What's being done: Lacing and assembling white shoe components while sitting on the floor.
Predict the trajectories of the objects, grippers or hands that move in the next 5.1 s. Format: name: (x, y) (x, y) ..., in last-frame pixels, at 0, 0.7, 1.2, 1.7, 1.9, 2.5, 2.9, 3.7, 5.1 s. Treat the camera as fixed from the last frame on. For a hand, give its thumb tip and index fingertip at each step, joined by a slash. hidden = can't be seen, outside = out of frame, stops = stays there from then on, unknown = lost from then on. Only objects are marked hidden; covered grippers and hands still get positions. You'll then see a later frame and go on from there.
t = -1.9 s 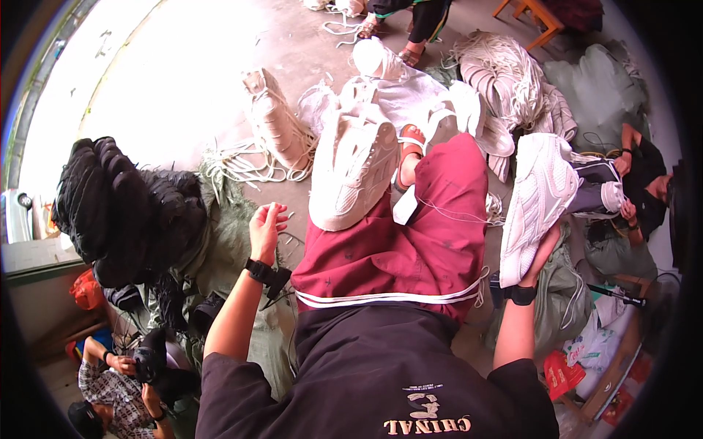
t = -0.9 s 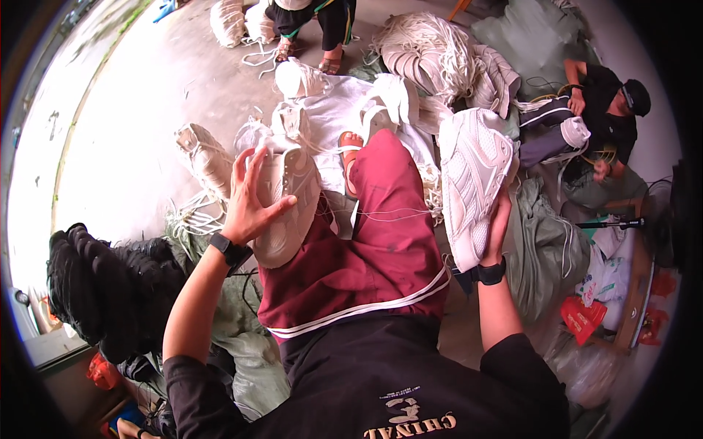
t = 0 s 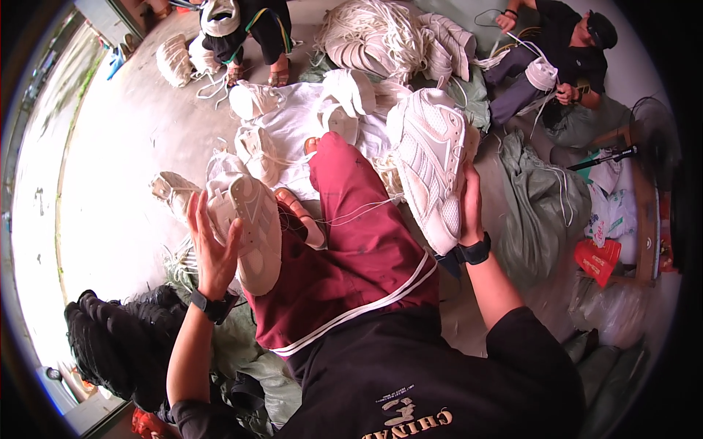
white sneaker upper: (431, 165) (444, 189) (439, 178) (438, 167) (435, 167) (428, 167) (427, 167) (423, 166) (413, 169)
left hand: (239, 218)/(209, 189) (323, 185)/(326, 164) (342, 131)/(342, 124) (333, 127)/(336, 125) (331, 130)/(334, 123) (332, 127)/(335, 120) (327, 127)/(333, 124) (330, 128)/(330, 128) (225, 163)/(236, 164)
right hand: (472, 158)/(444, 147) (468, 178)/(473, 164) (463, 170)/(463, 150) (466, 158)/(461, 142) (463, 159)/(458, 143) (458, 159)/(453, 142) (456, 157)/(451, 141) (453, 156)/(447, 140) (445, 156)/(438, 141)

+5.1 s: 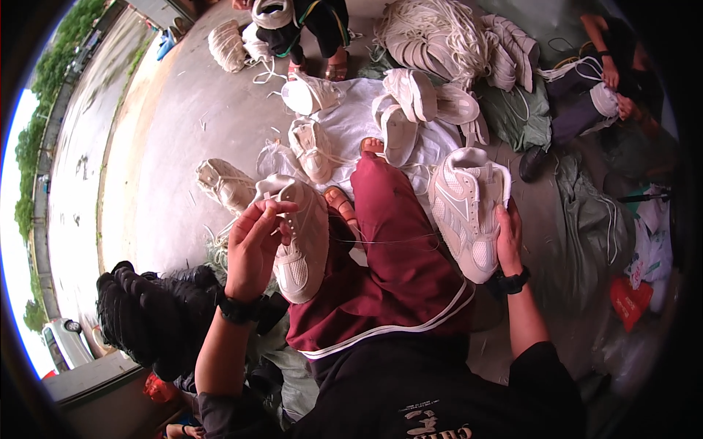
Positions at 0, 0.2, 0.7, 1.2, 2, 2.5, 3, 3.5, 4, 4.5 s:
white sneaker upper: (469, 213) (464, 221) (444, 229) (428, 230) (411, 223) (429, 200) (402, 227) (396, 215) (379, 216) (380, 216)
left hand: (271, 203)/(284, 205) (220, 243)/(228, 239) (210, 284)/(214, 280) (231, 294)/(236, 295) (232, 290)/(239, 293) (229, 278)/(221, 260) (320, 321)/(309, 269) (274, 270)/(285, 267) (290, 260)/(299, 254) (294, 256)/(301, 241)
right hand: (504, 206)/(500, 186) (497, 215)/(491, 196) (473, 231)/(467, 217) (454, 235)/(453, 215) (436, 230)/(434, 208) (461, 214)/(452, 188) (441, 246)/(433, 210) (425, 210)/(423, 182) (391, 211)/(413, 176) (385, 230)/(413, 175)

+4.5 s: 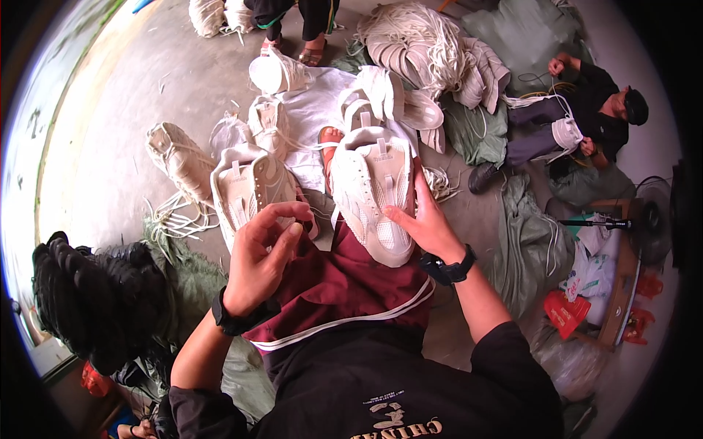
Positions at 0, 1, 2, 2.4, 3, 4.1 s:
white sneaker upper: (375, 194) (388, 189) (396, 190) (392, 188) hidden (360, 189)
white sneaker upper: (254, 201) (254, 201) (256, 214) (259, 213) (262, 212) (288, 185)
left hand: (300, 226)/(308, 209) (335, 233)/(344, 218) (276, 186)/(263, 150) (285, 188)/(266, 146) (280, 180)/(255, 142) (350, 161)/(316, 124)
right hand: (390, 207)/(418, 157) (433, 193)/(442, 164) (425, 204)/(452, 148) (403, 204)/(441, 136) unknown

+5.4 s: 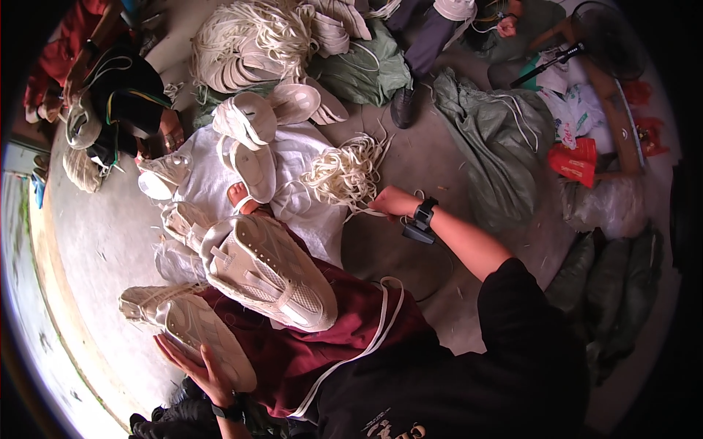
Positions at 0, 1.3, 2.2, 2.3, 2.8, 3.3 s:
flat white shoelace: (362, 211) (404, 438) outside outside outside (288, 417)
left hand: (204, 345)/(163, 335) outside unknown
right hand: (371, 201)/(383, 211) (407, 391)/(387, 369) (487, 253)/(487, 228) (505, 268)/(523, 234) (512, 221)/(492, 200) (475, 204)/(473, 205)

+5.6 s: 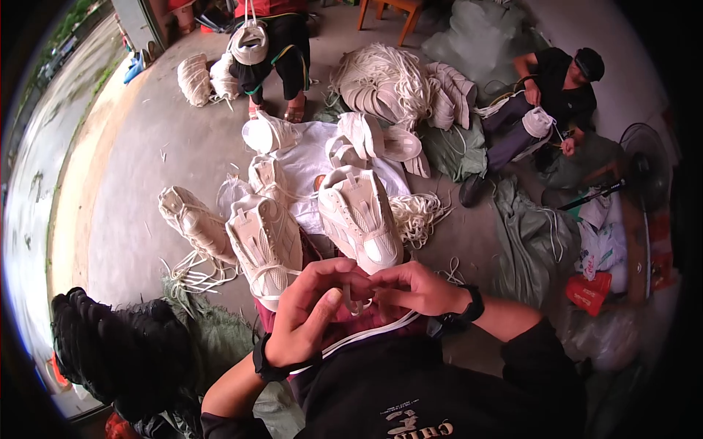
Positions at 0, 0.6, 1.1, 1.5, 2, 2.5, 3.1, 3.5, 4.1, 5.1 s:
flat white shoelace: (354, 303) (342, 283) (337, 296) (313, 295) (317, 286) (312, 287) (295, 287) (285, 289) (283, 293) (233, 334)
left hand: (343, 300)/(354, 264) (342, 301)/(304, 228) (337, 315)/(296, 234) (296, 311)/(255, 244) (325, 308)/(319, 299) (323, 307)/(326, 309) (301, 296)/(315, 288) (294, 297)/(305, 293) (285, 299)/(305, 302) (140, 301)/(154, 274)
right hand: (382, 295)/(362, 289) (367, 270)/(353, 250) (350, 291)/(337, 280) (353, 284)/(344, 283) (338, 295)/(333, 291) (329, 296)/(329, 295) (326, 297)/(310, 278) (320, 308)/(304, 284) (316, 299)/(308, 291) (297, 346)/(301, 351)

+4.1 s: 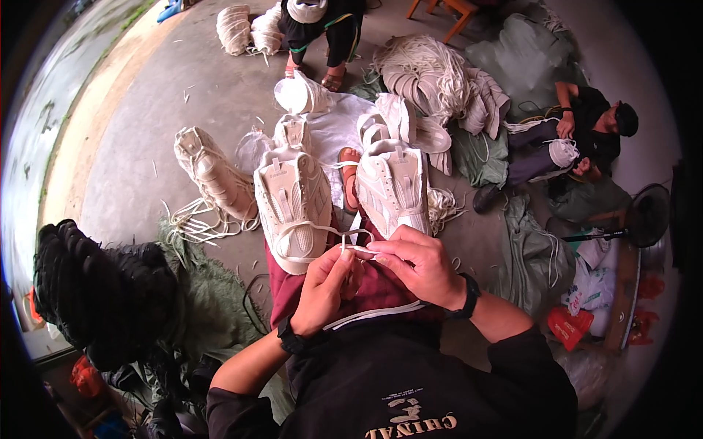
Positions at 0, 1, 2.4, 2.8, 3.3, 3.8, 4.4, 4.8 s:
white sneaker upper: (293, 209) (293, 209) (293, 209) (293, 209) (304, 209) (309, 209) stops
flat white shoelace: (349, 244) (289, 284) (289, 319) (282, 316) (303, 316) (312, 317) (318, 312) (316, 312)
left hand: (353, 250)/(371, 257) (168, 224)/(196, 191) (240, 229)/(261, 232) (245, 234)/(266, 243) (266, 218)/(279, 227) (283, 218)/(290, 227) (295, 212)/(289, 218) (298, 213)/(287, 216)
right hand: (385, 255)/(379, 245) (352, 307)/(352, 313) (313, 255)/(316, 259) (319, 304)/(317, 300) (315, 228)/(318, 232) (321, 222)/(326, 225) (323, 216)/(333, 220) (318, 213)/(330, 216)

